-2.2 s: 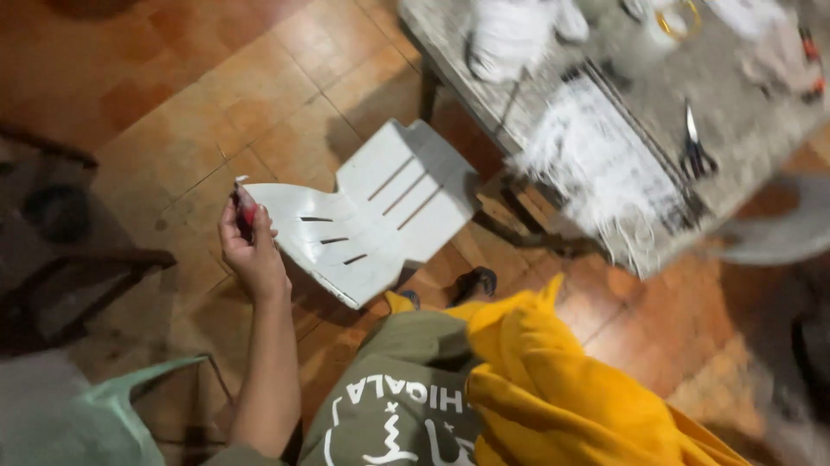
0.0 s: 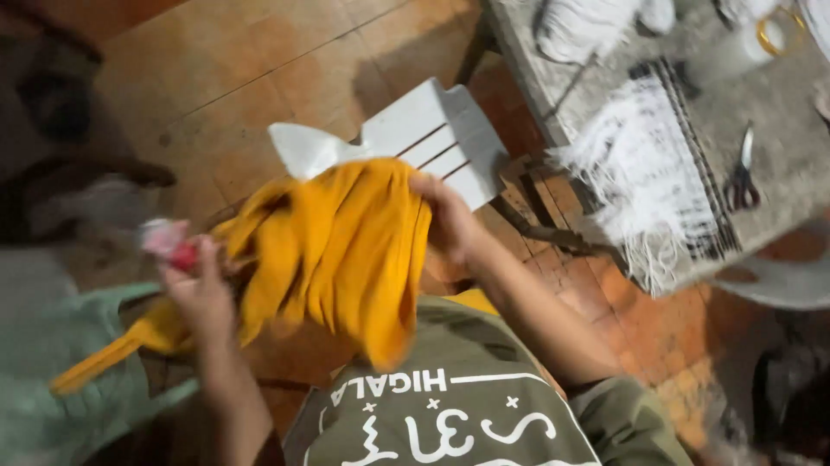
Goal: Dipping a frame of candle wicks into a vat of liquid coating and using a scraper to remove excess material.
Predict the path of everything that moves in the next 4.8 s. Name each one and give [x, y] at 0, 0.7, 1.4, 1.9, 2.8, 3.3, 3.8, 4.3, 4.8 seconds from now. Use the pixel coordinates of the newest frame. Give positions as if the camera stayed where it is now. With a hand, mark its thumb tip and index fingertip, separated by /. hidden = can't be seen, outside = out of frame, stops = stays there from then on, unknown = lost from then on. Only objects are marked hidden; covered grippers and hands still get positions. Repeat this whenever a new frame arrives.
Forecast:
metal scraper with red handle: [175, 249] [648, 214] [717, 279] [740, 281] [743, 270] [728, 279] [733, 268] [740, 274] [742, 265]
yellow cloth: [324, 259] [326, 203] [326, 203] hidden hidden hidden hidden hidden hidden
bundle of sticks with white wicks: [681, 162] [681, 162] [681, 162] [681, 162] [695, 160] [689, 161] [695, 157] stops
left hand: [204, 245]/[179, 233] [640, 230]/[645, 206] [637, 264]/[659, 257] [682, 99]/[686, 101] [676, 55]/[671, 55] [671, 59]/[667, 55] [672, 58]/[663, 59] [689, 53]/[678, 47] [683, 54]/[679, 53]
right hand: [421, 192]/[390, 194] [640, 209]/[616, 212] [718, 267]/[708, 266] [740, 271]/[738, 273] [738, 257]/[739, 260] [722, 265]/[724, 270] [730, 256]/[727, 262] [738, 258]/[737, 263] [739, 253]/[737, 258]

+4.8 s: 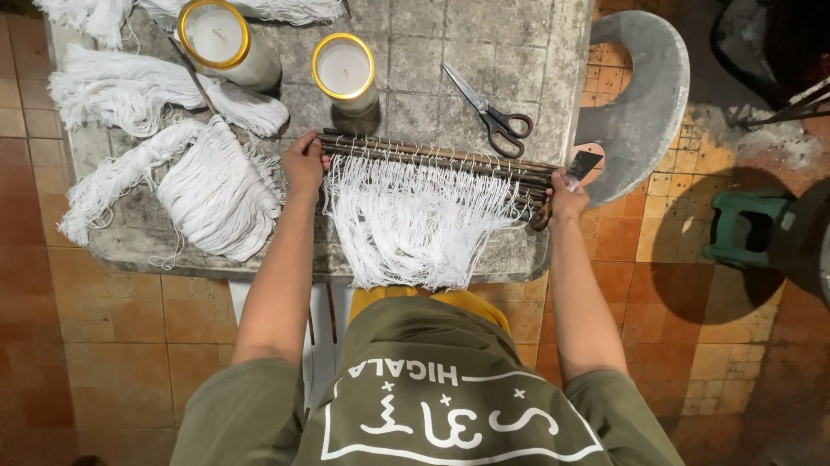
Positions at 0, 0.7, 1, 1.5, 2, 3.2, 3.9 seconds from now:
metal scraper with red handle: [569, 184] [570, 199] [566, 218] [577, 181] [577, 180] [626, 292] outside
bundle of sticks with white wicks: [437, 162] [435, 169] [436, 191] [444, 162] [446, 160] [469, 270] [815, 389]
left hand: [316, 141]/[315, 134] [310, 146]/[309, 145] [311, 162]/[307, 160] [325, 133]/[318, 130] [328, 131]/[324, 132] [335, 261]/[330, 261] [780, 326]/[764, 316]
right hand: [557, 174]/[560, 181] [563, 186]/[568, 191] [564, 202]/[565, 208] [564, 173]/[567, 175] [562, 171]/[565, 173] [619, 276]/[621, 281] outside

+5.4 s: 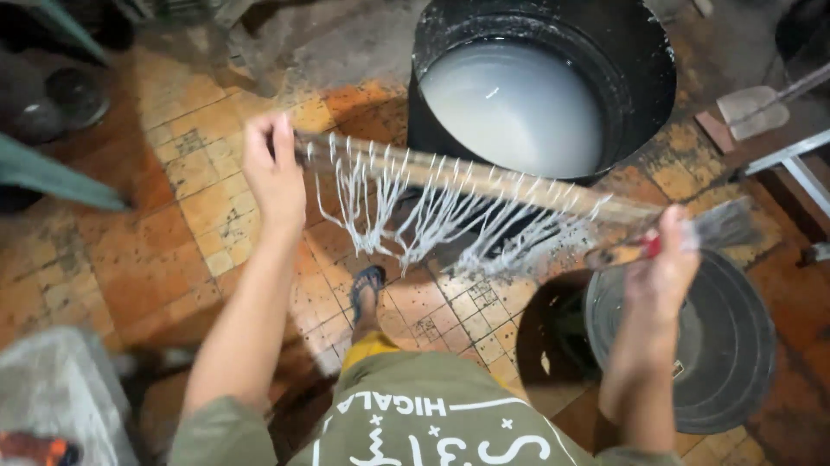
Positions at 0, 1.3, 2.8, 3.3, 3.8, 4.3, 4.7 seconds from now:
metal scraper with red handle: [674, 238] [565, 210] [491, 108] [487, 102] [483, 93] [488, 79] [502, 62]
bundle of sticks with white wicks: [467, 181] [478, 139] [459, 139] [467, 155] [446, 139] stops
single stick with white wicks: hidden hidden hidden hidden [581, 48] [593, 42] [542, 84]
left hand: [285, 120]/[291, 127] [415, 13]/[412, 14] [454, 85]/[456, 86] [454, 90]/[452, 91] [557, 17]/[560, 26] [570, 16]/[573, 22] [526, 70]/[526, 67]
right hand: [673, 214]/[678, 215] [566, 195]/[569, 200] [478, 103]/[498, 102] [485, 91]/[494, 98] [482, 84]/[490, 90] [489, 71]/[490, 78] [493, 56]/[501, 62]

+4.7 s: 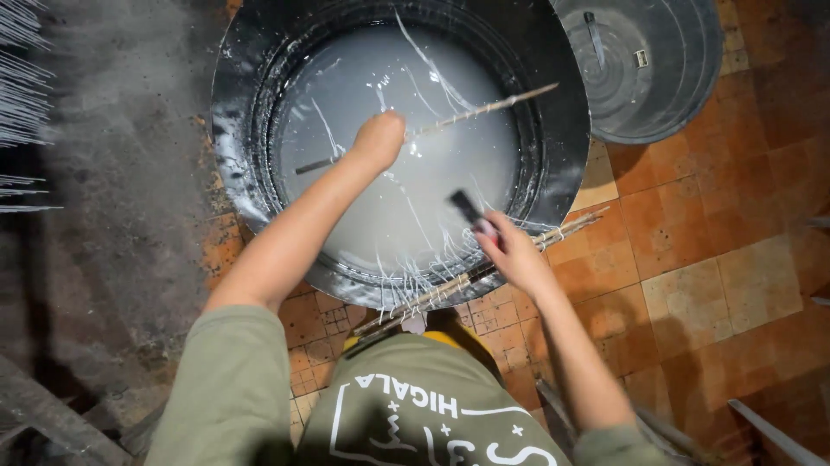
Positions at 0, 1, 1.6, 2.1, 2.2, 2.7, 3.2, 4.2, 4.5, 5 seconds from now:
metal scraper with red handle: [482, 227] [449, 205] [502, 200] [503, 191] [503, 189] [527, 176] [543, 178] stops
single stick with white wicks: [428, 128] outside [430, 160] [425, 150] [426, 150] [427, 157] [439, 164] [434, 167] [436, 165] [426, 162]
left hand: [397, 138]/[394, 137] [374, 21]/[379, 25] [405, 173]/[401, 171] [400, 159]/[398, 157] [401, 160]/[399, 159] [406, 167]/[400, 168] [415, 175]/[409, 176] [412, 178]/[409, 178] [415, 176]/[411, 176] [406, 172]/[403, 171]
right hand: [477, 240]/[473, 223] [449, 214]/[456, 211] [498, 203]/[496, 202] [495, 198]/[500, 192] [496, 193]/[501, 187] [518, 181]/[523, 177] [535, 184]/[539, 181] stops

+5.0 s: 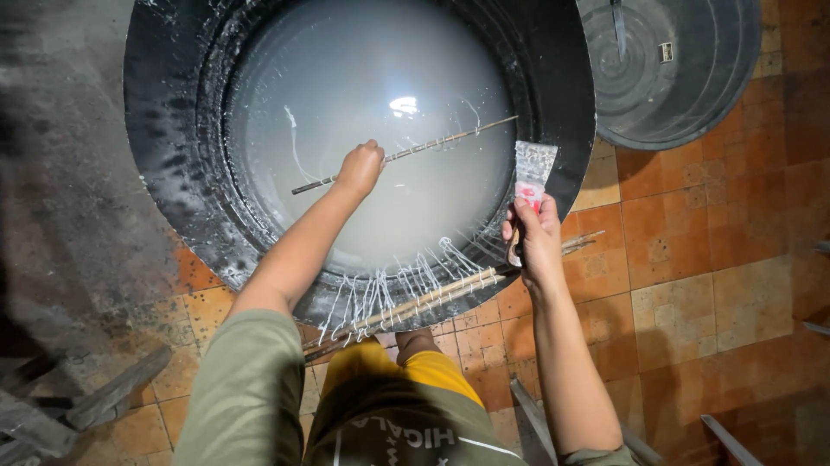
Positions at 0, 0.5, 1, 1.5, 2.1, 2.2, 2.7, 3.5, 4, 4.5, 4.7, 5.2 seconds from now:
metal scraper with red handle: [528, 195] [529, 193] [525, 194] [524, 192] [573, 141] [590, 104] [555, 124] [550, 195] [545, 213] [553, 213] [554, 210] [551, 190]
single stick with white wicks: [405, 153] [412, 142] [404, 130] [401, 132] [399, 113] [387, 116] [300, 155] [320, 207] [325, 225] [327, 233] [319, 247] [331, 232]
left hand: [381, 162]/[378, 162] [383, 156]/[380, 156] [377, 145]/[374, 144] [375, 147]/[371, 147] [366, 125]/[356, 125] [361, 116]/[345, 117] [311, 135]/[299, 154] [346, 210]/[332, 195] [410, 218]/[398, 210] [395, 218]/[384, 183] [312, 255]/[302, 222] [325, 243]/[317, 205]
right hand: [518, 199]/[524, 196] [520, 196]/[524, 194] [516, 197]/[520, 193] [515, 194]/[518, 190] [529, 151]/[543, 154] [534, 119]/[555, 107] [516, 143]/[527, 138] [519, 245]/[540, 212] [516, 265]/[534, 227] [522, 264]/[526, 224] [522, 258]/[530, 223] [525, 245]/[531, 204]

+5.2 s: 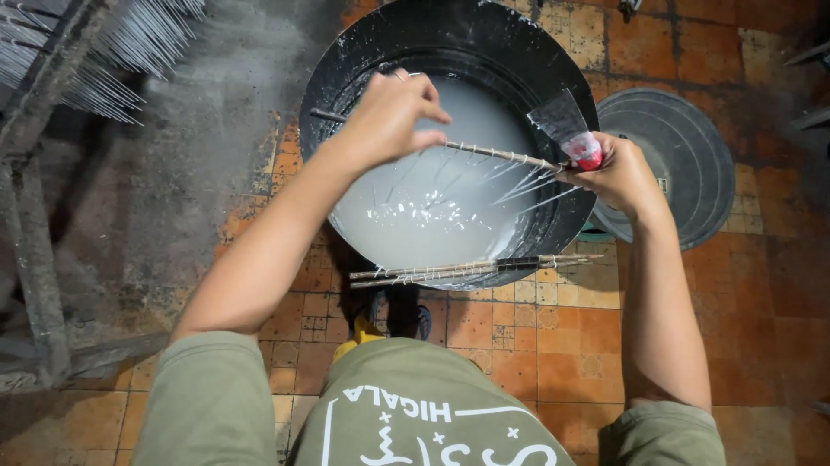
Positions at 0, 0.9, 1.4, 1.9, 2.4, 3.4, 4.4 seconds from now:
metal scraper with red handle: [577, 145] [578, 139] [588, 137] [594, 129] [608, 187] [488, 179] [484, 163]
single stick with white wicks: [444, 144] [442, 140] [451, 134] [457, 132] [495, 92] [483, 13] [478, 17]
left hand: [444, 140]/[446, 120] [373, 119]/[376, 102] [362, 124]/[365, 110] [349, 112]/[357, 112] [326, 86]/[338, 91] [280, 33]/[291, 38] [291, 44]/[299, 51]
right hand: [556, 180]/[563, 157] [557, 175]/[563, 152] [563, 173]/[572, 148] [572, 166]/[580, 141] [601, 185]/[610, 178] [492, 180]/[496, 188] [488, 165]/[491, 176]

